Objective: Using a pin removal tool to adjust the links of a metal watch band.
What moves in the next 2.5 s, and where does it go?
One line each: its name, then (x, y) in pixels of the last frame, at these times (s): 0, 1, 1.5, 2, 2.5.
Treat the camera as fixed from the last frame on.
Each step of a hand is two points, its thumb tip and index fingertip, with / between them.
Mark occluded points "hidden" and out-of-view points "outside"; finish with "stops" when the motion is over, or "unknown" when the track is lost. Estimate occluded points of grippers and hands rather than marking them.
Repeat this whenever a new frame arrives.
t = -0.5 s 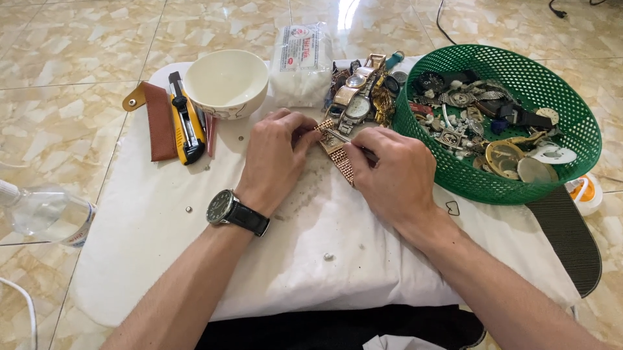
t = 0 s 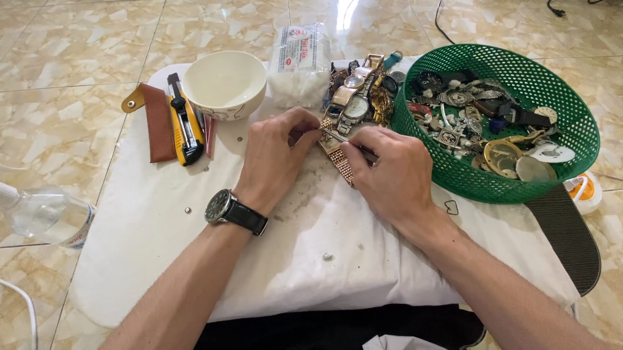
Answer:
left hand: (320, 131)/(320, 126) (317, 132)/(318, 130) (319, 136)/(311, 115) (320, 136)/(310, 121) (310, 127)/(313, 120)

